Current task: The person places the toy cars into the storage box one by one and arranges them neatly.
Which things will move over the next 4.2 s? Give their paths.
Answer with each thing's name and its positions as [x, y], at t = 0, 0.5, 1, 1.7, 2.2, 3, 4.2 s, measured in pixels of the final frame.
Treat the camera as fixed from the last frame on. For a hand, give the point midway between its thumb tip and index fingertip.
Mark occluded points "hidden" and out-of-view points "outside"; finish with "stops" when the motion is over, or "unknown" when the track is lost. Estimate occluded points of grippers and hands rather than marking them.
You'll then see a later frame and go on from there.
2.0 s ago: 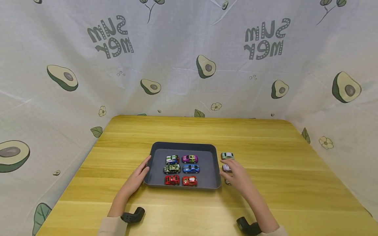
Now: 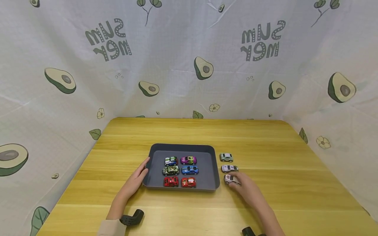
white and pink toy car: [232, 179] [227, 176] [216, 172] [206, 176] [205, 181] [205, 184] [206, 185]
right hand: [237, 181] [232, 177] [221, 174] [209, 178] [209, 183] [210, 185] [228, 167]

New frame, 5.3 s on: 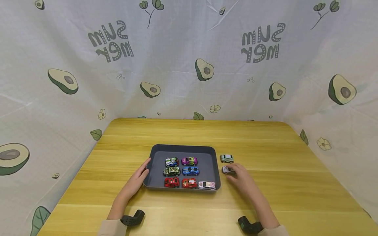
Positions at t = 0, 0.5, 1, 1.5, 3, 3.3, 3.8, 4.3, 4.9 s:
white and black toy police car: [229, 170] [229, 170] [230, 170] [226, 167] [205, 169] [207, 171] stops
right hand: [234, 172] [237, 171] [237, 170] [232, 168] [210, 170] [212, 172] [211, 173] [212, 174] [214, 167]

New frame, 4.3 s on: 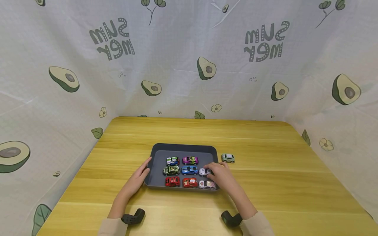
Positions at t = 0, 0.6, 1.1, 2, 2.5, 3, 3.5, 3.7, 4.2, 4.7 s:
pale gray-green toy car: [228, 158] [228, 158] [228, 158] [228, 157] [228, 158] [227, 158] [227, 158] [227, 157] [226, 153] [220, 149]
right hand: [213, 174] [215, 167] [225, 159] [235, 157] [236, 158] [235, 159] [235, 159] [236, 159] [235, 155] [229, 152]

